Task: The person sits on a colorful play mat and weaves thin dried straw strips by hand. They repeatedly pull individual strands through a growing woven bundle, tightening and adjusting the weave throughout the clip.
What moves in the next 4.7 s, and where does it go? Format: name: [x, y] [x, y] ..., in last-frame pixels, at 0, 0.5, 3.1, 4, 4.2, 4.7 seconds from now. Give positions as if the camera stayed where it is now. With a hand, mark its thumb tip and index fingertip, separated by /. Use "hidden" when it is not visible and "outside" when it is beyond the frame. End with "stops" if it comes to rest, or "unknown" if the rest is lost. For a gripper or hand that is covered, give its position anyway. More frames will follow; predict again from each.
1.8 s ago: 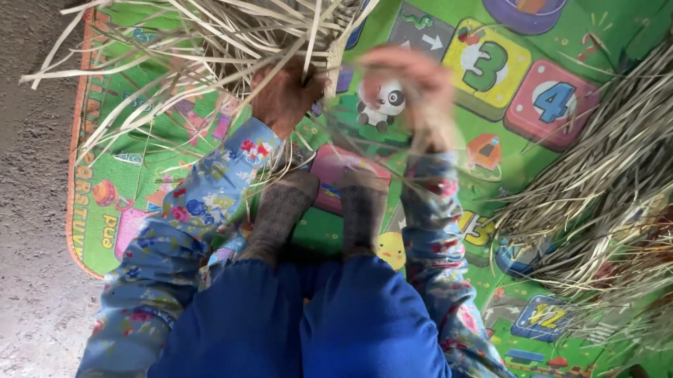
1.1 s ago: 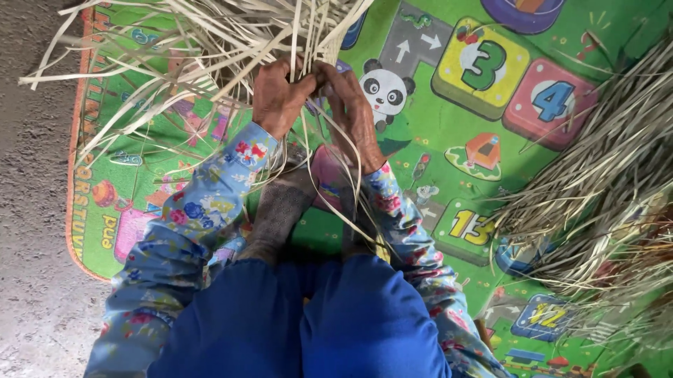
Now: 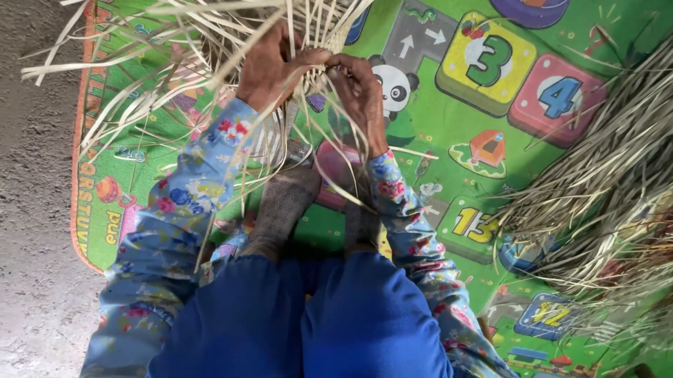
partly woven straw bundle: [271, 27] [269, 30] [240, 33] [255, 40] [262, 40] [261, 46]
left hand: [323, 54]/[299, 43] [290, 137]/[313, 73] unknown
right hand: [334, 74]/[330, 63] [326, 83]/[321, 67] [291, 84]/[289, 79] [307, 95]/[304, 86] [317, 93]/[319, 84] [308, 101]/[311, 103]

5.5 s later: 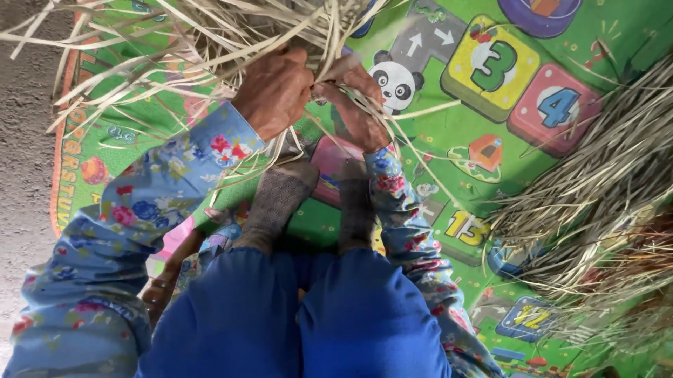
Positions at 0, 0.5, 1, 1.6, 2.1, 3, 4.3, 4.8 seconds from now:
partly woven straw bundle: [273, 31] [275, 22] [275, 24] [267, 14] [273, 21] [278, 24] stops
left hand: [311, 86]/[298, 99] [305, 75]/[298, 80] [305, 93]/[300, 90] [304, 99]/[305, 101] [303, 88]/[302, 96] [309, 87]/[305, 96] [320, 84]/[315, 76] [322, 87]/[314, 89]
right hand: [315, 86]/[315, 78] [316, 88]/[313, 83] [314, 85]/[313, 80] [316, 103]/[314, 100] [348, 87]/[351, 93] [317, 98]/[318, 89] [328, 90]/[327, 85] [341, 84]/[344, 74]

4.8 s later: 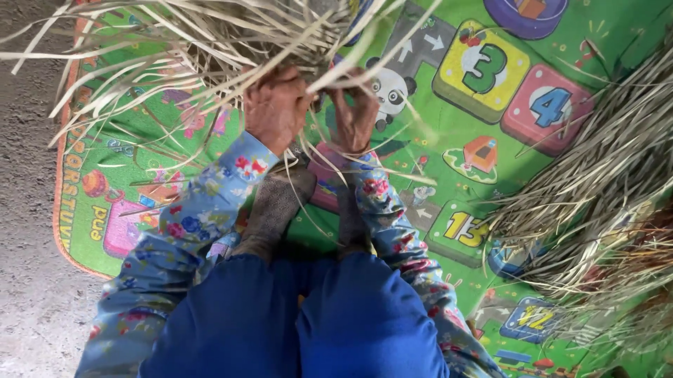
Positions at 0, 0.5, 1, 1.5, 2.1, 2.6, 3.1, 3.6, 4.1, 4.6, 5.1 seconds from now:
partly woven straw bundle: [268, 40] [265, 25] [263, 22] [264, 19] [257, 25] [255, 31] [257, 21] [259, 9] [263, 10] [264, 2] [265, 2]
left hand: [314, 95]/[306, 97] [302, 94]/[284, 87] [295, 84]/[281, 71] [297, 77]/[293, 72] [287, 72]/[290, 54] [290, 91]/[276, 60] [278, 88]/[267, 78] [281, 78]/[283, 74] [296, 63]/[294, 48] [302, 69]/[281, 50] [297, 62]/[297, 56]
right hand: [331, 91]/[334, 81] [320, 84]/[317, 67] [316, 76]/[297, 71] [318, 92]/[306, 75] [319, 70]/[309, 72] [311, 76]/[310, 71] [315, 77]/[311, 66] [326, 78]/[319, 59] [325, 69]/[308, 43] [316, 68]/[315, 64] [317, 69]/[312, 56]

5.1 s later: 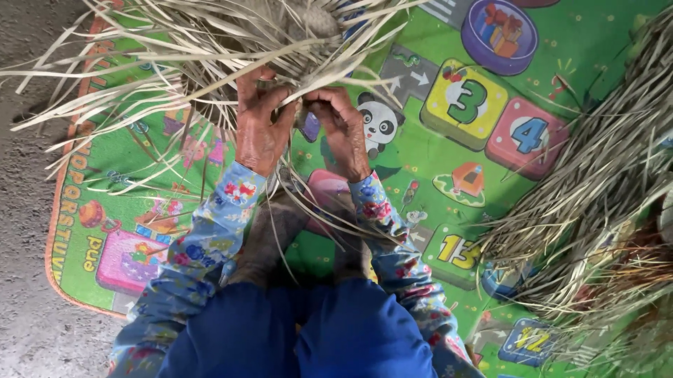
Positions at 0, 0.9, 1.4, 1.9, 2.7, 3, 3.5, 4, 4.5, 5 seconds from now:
partly woven straw bundle: [267, 50] [268, 67] [267, 66] [264, 66] [266, 60] [269, 53] [268, 60] [259, 71] [260, 68] [262, 62]
left hand: [295, 101]/[295, 96] [294, 101]/[289, 107] [300, 97]/[285, 101] [296, 99]/[283, 100] [294, 93]/[297, 95] [293, 71]/[293, 81] [303, 74]/[292, 72] [287, 141]/[274, 147] [264, 93]/[254, 117] [268, 104]/[259, 122]
right hand: [314, 108]/[309, 97] [310, 110]/[305, 102] [317, 108]/[312, 100] [305, 107]/[305, 96] [304, 104]/[301, 102] [295, 100]/[287, 85] [320, 84]/[312, 78] [297, 100]/[294, 93] [295, 104]/[293, 98] [284, 131]/[296, 110]

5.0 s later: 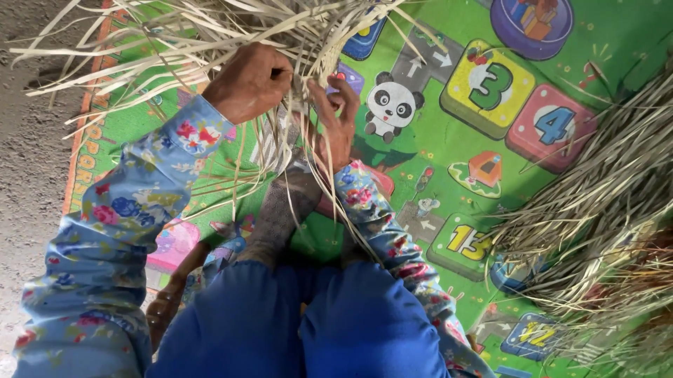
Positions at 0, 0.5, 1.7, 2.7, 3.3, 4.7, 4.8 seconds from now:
left hand: [282, 78]/[273, 97] [286, 79]/[276, 98] [308, 82]/[301, 89] [307, 83]/[287, 98] [307, 82]/[291, 94] [328, 91]/[309, 91] [318, 89]/[309, 89]
right hand: [298, 107]/[312, 85] [292, 91]/[298, 77] [313, 79]/[316, 66] [315, 92]/[312, 83] [316, 108]/[314, 96] [338, 79]/[347, 70] [338, 83]/[341, 68]

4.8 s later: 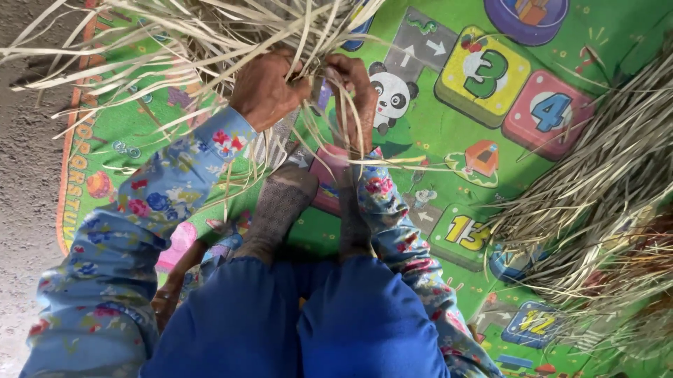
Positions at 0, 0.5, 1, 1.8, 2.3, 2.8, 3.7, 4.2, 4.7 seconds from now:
partly woven straw bundle: [273, 27] [273, 26] [272, 28] [269, 28] [271, 17] [274, 19] [269, 13] [267, 29] [269, 26]
left hand: [311, 81]/[302, 81] [301, 67]/[295, 73] [308, 69]/[298, 84] [308, 75]/[293, 64] [303, 77]/[297, 74] [314, 69]/[316, 62] [318, 63]/[304, 55] [281, 192]/[269, 178] [286, 87]/[267, 102]
right hand: [330, 74]/[333, 59] [334, 133]/[326, 109] [375, 84]/[368, 81] [317, 84]/[311, 66] [318, 85]/[311, 64] [315, 76]/[314, 81] [323, 81]/[312, 68] [304, 83]/[306, 74] [305, 84]/[303, 77]

